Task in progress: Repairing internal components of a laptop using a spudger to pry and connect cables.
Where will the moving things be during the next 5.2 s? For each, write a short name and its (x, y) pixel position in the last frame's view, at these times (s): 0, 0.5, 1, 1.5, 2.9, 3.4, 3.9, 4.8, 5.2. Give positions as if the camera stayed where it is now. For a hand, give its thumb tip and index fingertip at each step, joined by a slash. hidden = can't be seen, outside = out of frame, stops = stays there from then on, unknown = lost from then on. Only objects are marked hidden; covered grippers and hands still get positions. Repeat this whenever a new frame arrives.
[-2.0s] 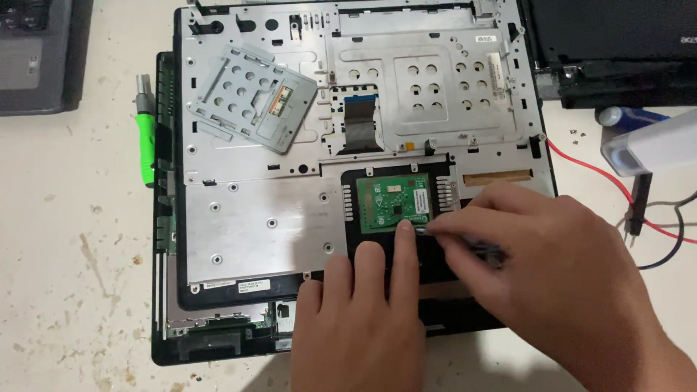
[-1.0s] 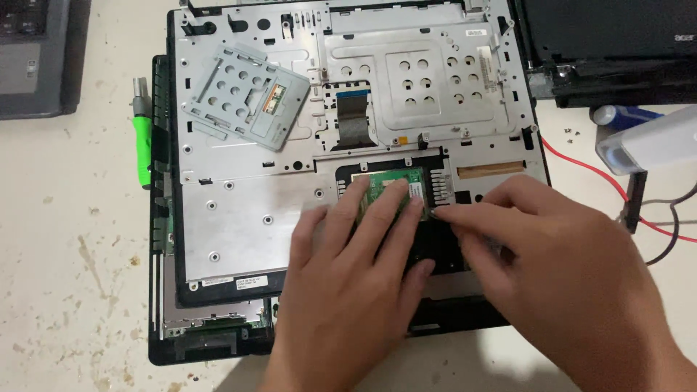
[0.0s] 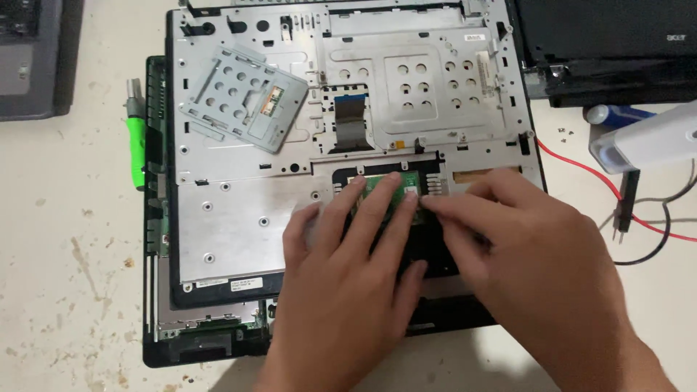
blue-handled spudger with metal tip: (479, 236) (483, 246) (481, 246) (486, 240) (491, 240) (486, 232) (498, 240) stops
right hand: (456, 226)/(434, 206) (460, 236)/(444, 217) (463, 235)/(447, 215) (469, 233)/(449, 214) (470, 241)/(448, 234) (459, 228)/(440, 213) (472, 238)/(444, 233) (470, 239)/(441, 236) (477, 237)/(447, 230)

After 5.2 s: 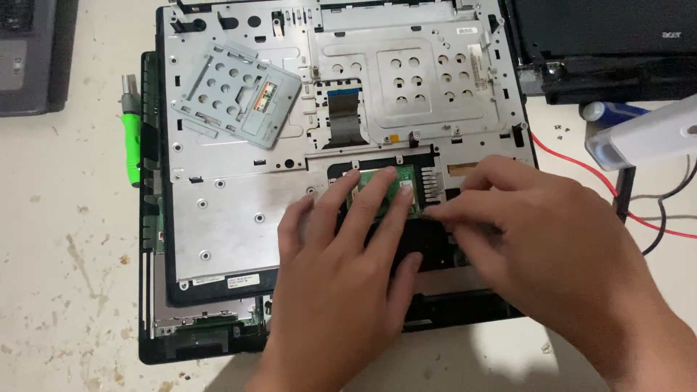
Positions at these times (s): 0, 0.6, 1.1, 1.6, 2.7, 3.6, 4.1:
blue-handled spudger with metal tip: (488, 230) (473, 241) (469, 249) (462, 242) (454, 255) (440, 258) (438, 254)
right hand: (470, 230)/(440, 223) (464, 239)/(438, 208) (461, 270)/(442, 212) (457, 254)/(437, 207) (457, 272)/(433, 205) (441, 290)/(417, 219) (415, 286)/(408, 256)

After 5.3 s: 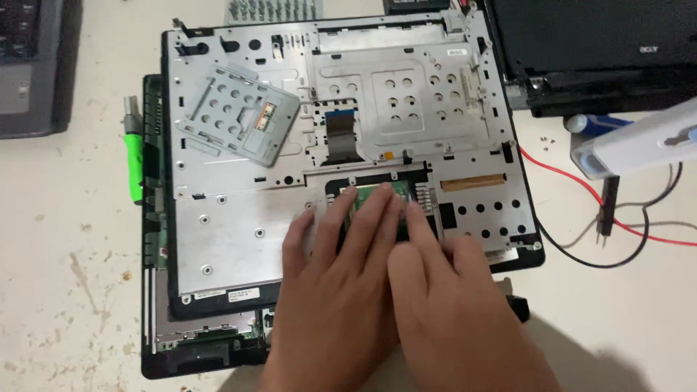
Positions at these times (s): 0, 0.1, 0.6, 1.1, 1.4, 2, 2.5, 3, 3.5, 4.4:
blue-handled spudger with metal tip: (427, 259) (427, 261) (427, 249) (428, 255) (427, 237) (433, 242) (424, 264) (426, 250) (424, 247) (418, 240)
right hand: (408, 285)/(402, 253) (404, 288)/(401, 265) (412, 276)/(403, 247) (413, 276)/(407, 272) (413, 265)/(406, 241) (417, 273)/(404, 246) (411, 290)/(404, 278) (412, 273)/(410, 242) (407, 277)/(402, 245) (421, 279)/(400, 240)

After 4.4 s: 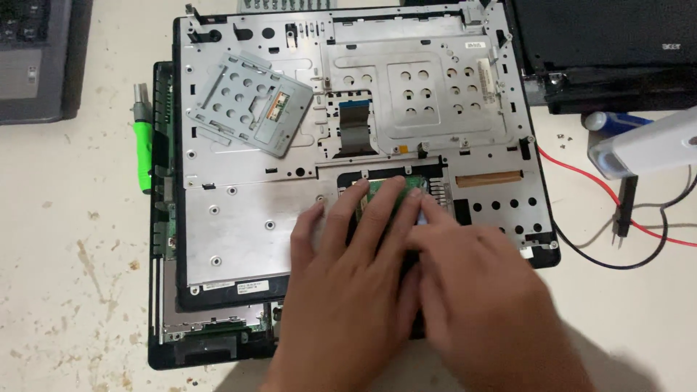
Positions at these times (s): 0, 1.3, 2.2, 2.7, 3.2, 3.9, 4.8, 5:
blue-handled spudger with metal tip: (429, 235) (449, 230) (459, 248) (448, 249) (460, 248) (474, 225) (476, 252) (474, 262)
left hand: (418, 264)/(415, 194) (399, 246)/(402, 200) (407, 234)/(392, 231) (406, 248)/(394, 202) (404, 238)/(402, 199) (394, 242)/(400, 207) (420, 242)/(407, 235) (410, 247)/(405, 227)
right hand: (430, 275)/(411, 234) (450, 258)/(443, 262) (470, 272)/(452, 243) (465, 270)/(449, 246) (476, 270)/(459, 241) (482, 238)/(472, 212) (478, 279)/(463, 243) (478, 288)/(464, 258)

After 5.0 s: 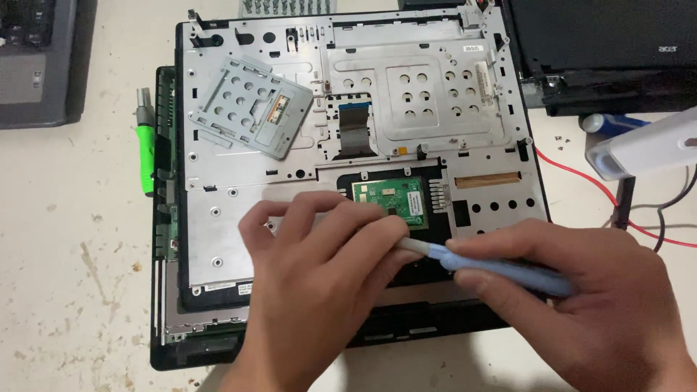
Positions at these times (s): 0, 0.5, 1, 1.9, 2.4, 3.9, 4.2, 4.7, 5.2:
blue-handled spudger with metal tip: (474, 264) (493, 252) (471, 270) (475, 276) (474, 277) (444, 227) (449, 227) (444, 228) (444, 231)
left hand: (409, 248)/(404, 229) (445, 270)/(429, 269) (401, 255)/(403, 224) (398, 259)/(403, 257) (408, 271)/(416, 257) (389, 238)/(403, 205) (389, 236)/(403, 203) (387, 235)/(399, 207) (390, 232)/(404, 205)
right hand: (478, 290)/(463, 259) (485, 272)/(469, 234) (473, 295)/(464, 268) (487, 304)/(468, 266) (492, 282)/(459, 274) (449, 272)/(444, 223) (455, 259)/(450, 211) (445, 273)/(439, 221) (446, 276)/(441, 221)

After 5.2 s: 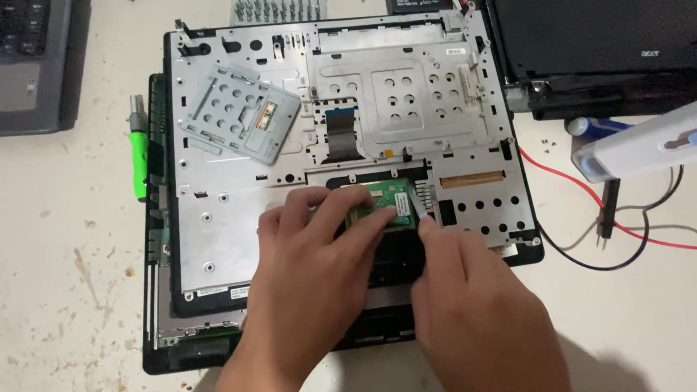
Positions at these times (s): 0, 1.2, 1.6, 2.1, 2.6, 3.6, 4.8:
blue-handled spudger with metal tip: (430, 235) (430, 226) (432, 233) (432, 224) (430, 231) (406, 270) (436, 237)
left hand: (376, 238)/(389, 211) (372, 242)/(386, 211) (373, 238)/(385, 209) (374, 239)/(386, 210) (375, 240)/(387, 211) (371, 237)/(387, 231) (375, 251)/(385, 214)
right hand: (434, 280)/(427, 226) (433, 261)/(426, 217) (436, 282)/(428, 230) (434, 265)/(427, 216) (433, 278)/(422, 223) (414, 309)/(418, 256) (444, 266)/(437, 222)

